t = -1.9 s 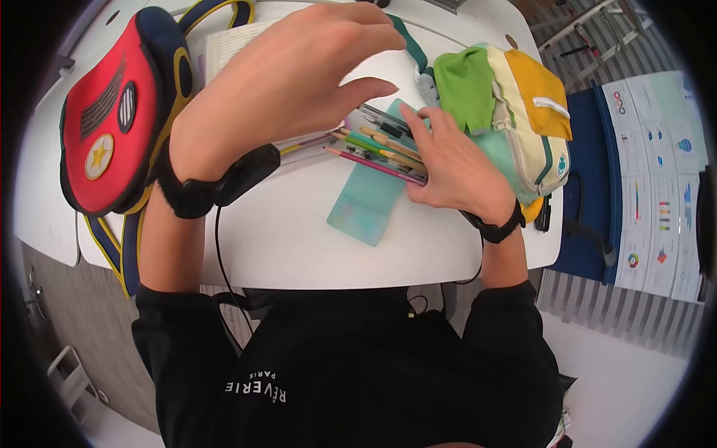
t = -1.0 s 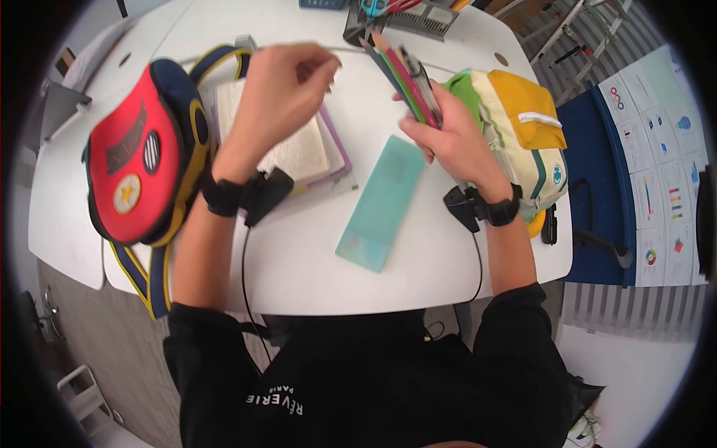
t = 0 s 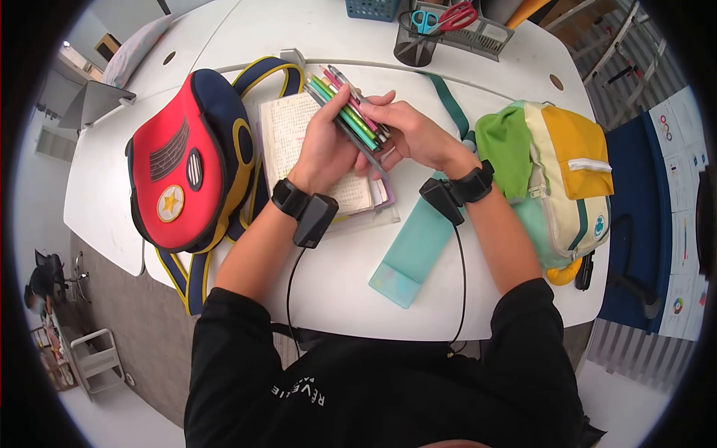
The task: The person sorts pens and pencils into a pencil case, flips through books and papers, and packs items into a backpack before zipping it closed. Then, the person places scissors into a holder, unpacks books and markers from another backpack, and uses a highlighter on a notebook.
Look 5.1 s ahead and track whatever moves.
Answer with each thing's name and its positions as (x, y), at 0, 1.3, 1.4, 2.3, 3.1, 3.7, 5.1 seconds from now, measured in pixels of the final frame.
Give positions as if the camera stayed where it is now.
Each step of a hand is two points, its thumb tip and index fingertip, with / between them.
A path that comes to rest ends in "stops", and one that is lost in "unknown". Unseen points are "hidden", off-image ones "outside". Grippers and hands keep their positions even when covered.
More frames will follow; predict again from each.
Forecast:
bunch of pens and colored pencils: (350, 114) (356, 112) (357, 114) (356, 115) (359, 117) (362, 124) (358, 129)
gray and white retractable pen: hidden (375, 113) (379, 109) (403, 87) (409, 97) (404, 104) (423, 98)
magenta pencil: (355, 106) (366, 108) (369, 111) (373, 112) (378, 114) (383, 116) (423, 113)
left hand: (346, 83)/(386, 95) (367, 101)/(380, 108) (373, 103)/(386, 109) (374, 104)/(384, 107) (381, 110)/(388, 115) (385, 117)/(391, 119) (379, 109)/(390, 116)
right hand: (366, 105)/(355, 135) (373, 100)/(378, 104) (378, 99)/(382, 102) (414, 65)/(424, 40) (419, 66)/(415, 50) (405, 78)/(402, 55) (390, 87)/(393, 95)

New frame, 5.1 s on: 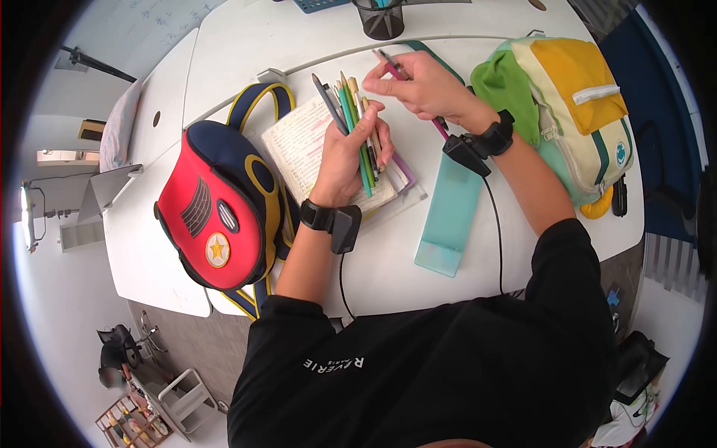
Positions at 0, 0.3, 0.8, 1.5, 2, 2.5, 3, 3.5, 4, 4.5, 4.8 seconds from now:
gray and white retractable pen: (406, 81) (398, 90) (424, 79) (428, 81) (424, 82) (433, 73) (438, 70) (429, 70) hidden hidden hidden
magenta pencil: (411, 95) (404, 104) (418, 81) (424, 78) (420, 80) (429, 67) (433, 63) (424, 71) (413, 85) (412, 88) (419, 78)
white pen with beige cap: (362, 121) (370, 122) (376, 95) (379, 70) (377, 72) (384, 61) (388, 63) (384, 60) (375, 72) (373, 75) (381, 64)
left hand: (368, 108)/(382, 108) (378, 112)/(390, 115) (361, 104)/(381, 111) (345, 103)/(367, 112) (342, 105)/(365, 114) (351, 102)/(359, 118) (354, 104)/(362, 118) (353, 106)/(367, 111) (355, 109)/(370, 109) (353, 113)/(369, 111) (361, 111)/(366, 118)
right hand: (369, 83)/(376, 87) (361, 102)/(371, 96) (381, 62)/(378, 64) (389, 45)/(403, 55) (386, 52)/(393, 60) (395, 41)/(388, 44) (401, 34)/(394, 39) (386, 50)/(396, 57) (380, 58)/(372, 67) (378, 61)/(368, 71) (384, 52)/(375, 60)

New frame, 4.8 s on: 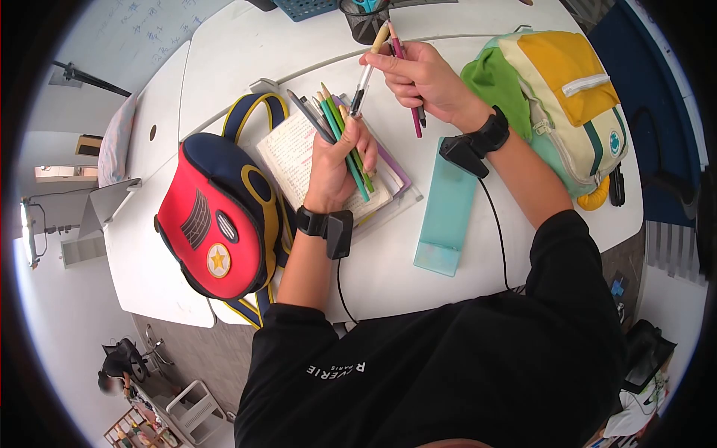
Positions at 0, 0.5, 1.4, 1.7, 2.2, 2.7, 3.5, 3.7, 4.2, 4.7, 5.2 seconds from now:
magenta pencil: (407, 81) (399, 92) (405, 101) (403, 107) (410, 93) (407, 91) (404, 116) (403, 113) (411, 89) (400, 108) (409, 90)
white pen with beige cap: (369, 69) (372, 81) (383, 84) (378, 88) (390, 68) (387, 63) hidden hidden hidden hidden hidden
left hand: (351, 116)/(357, 124) (358, 121)/(363, 123) (356, 117)/(364, 105) (358, 117)/(367, 101) (358, 116)/(372, 109) (359, 119)/(373, 107) (353, 141)/(371, 110) (357, 144)/(381, 123) (358, 140)/(382, 124) (360, 138)/(385, 122) (350, 134)/(370, 120)
right hand: (371, 58)/(363, 66) (376, 63)/(365, 71) (362, 98)/(360, 97) (355, 109)/(359, 107) (368, 68)/(358, 70) (372, 54)/(365, 71) (355, 134)/(360, 122) (355, 125)/(363, 113) (360, 74)/(369, 74) (352, 93)/(361, 100) (381, 58)/(374, 57)

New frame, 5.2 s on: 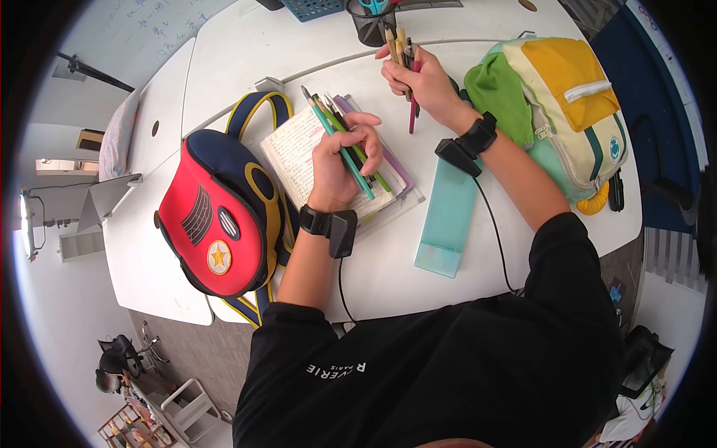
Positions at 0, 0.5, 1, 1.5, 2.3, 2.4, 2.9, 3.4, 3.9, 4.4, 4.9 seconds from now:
bunch of pens and colored pencils: (347, 146) (347, 146) (347, 146) (355, 146) (359, 147) (359, 147) (358, 146) (358, 147) (353, 143) (362, 139) (390, 107)
magenta pencil: (414, 92) (402, 88) (408, 90) (403, 92) (400, 100) (400, 98) (412, 80) (406, 87) (416, 81) (410, 87) (405, 91)
right hand: (388, 60)/(381, 59) (369, 97)/(389, 106) (373, 93)/(375, 100) (360, 111)/(368, 106) (359, 123)/(374, 119) (359, 119)/(376, 118) (366, 83)/(374, 90) (365, 78)/(372, 95) (368, 84)/(369, 91) (350, 130)/(371, 114) (369, 85)/(380, 96)

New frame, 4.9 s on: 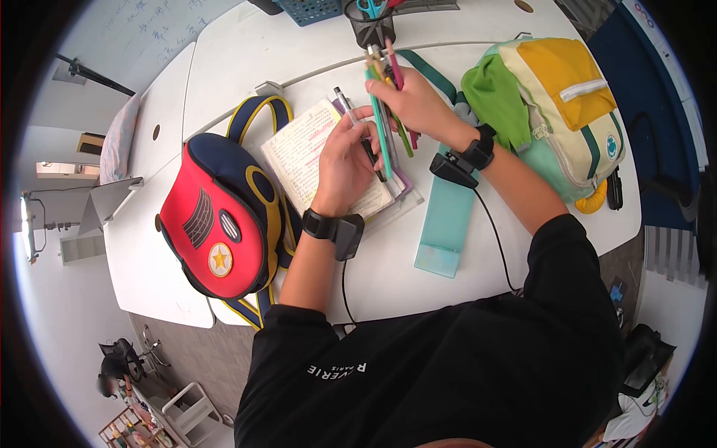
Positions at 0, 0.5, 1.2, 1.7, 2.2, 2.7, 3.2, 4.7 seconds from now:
bunch of pens and colored pencils: (388, 110) (404, 91) (393, 83) (397, 80) (414, 92) (470, 126) (496, 87) (451, 43)
clear gel pen with black grip and cap: (361, 134) (350, 130) (351, 132) (349, 131) (350, 117) (420, 127) (433, 100) (380, 61)
magenta pencil: (402, 94) (418, 84) (408, 85) (413, 88) (427, 102) (475, 142) (504, 105) (465, 56)
left hand: (358, 123)/(378, 109) (345, 111)/(362, 99) (339, 116)/(363, 103) (340, 114)/(361, 107) (344, 117)/(361, 106) (408, 147)/(405, 133) (410, 145)/(407, 130) (342, 133)/(346, 109)
right hand: (367, 88)/(378, 99) (388, 63)/(378, 64) (367, 89)/(374, 89) (370, 81)/(369, 84) (384, 96)/(382, 99) (448, 109)/(439, 111) (464, 62)/(449, 69) (413, 13)/(392, 14)

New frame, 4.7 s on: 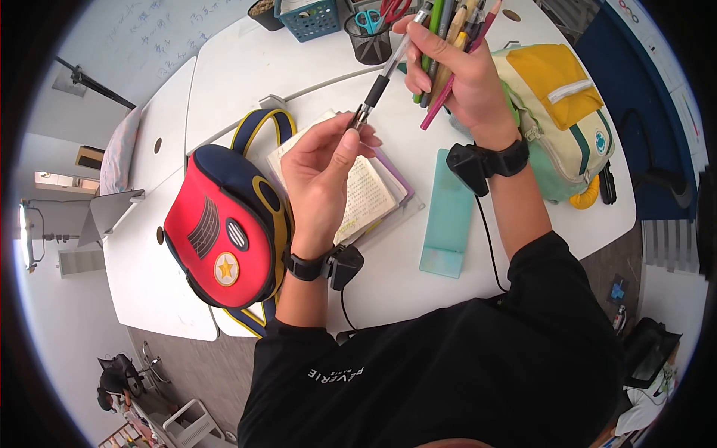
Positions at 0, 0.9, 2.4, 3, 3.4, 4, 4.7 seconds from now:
bunch of pens and colored pencils: (448, 54) (429, 64) (430, 64) (425, 67) (424, 68) (435, 61) (410, 71)
clear gel pen with black grip and cap: (387, 72) (381, 80) (386, 80) (386, 79) (385, 81) (384, 73) (368, 99)
magenta pencil: (460, 65) (441, 71) (442, 77) (437, 79) (434, 79) (446, 72) (428, 80)
left hand: (352, 137)/(355, 116) (369, 142)/(365, 122) (371, 146)/(370, 133) unknown
right hand: (416, 28)/(396, 30) (387, 41)/(381, 54) (395, 35)/(412, 67) (397, 38)/(384, 50) (394, 38)/(382, 51) (398, 37)/(377, 38) (368, 66)/(375, 74)

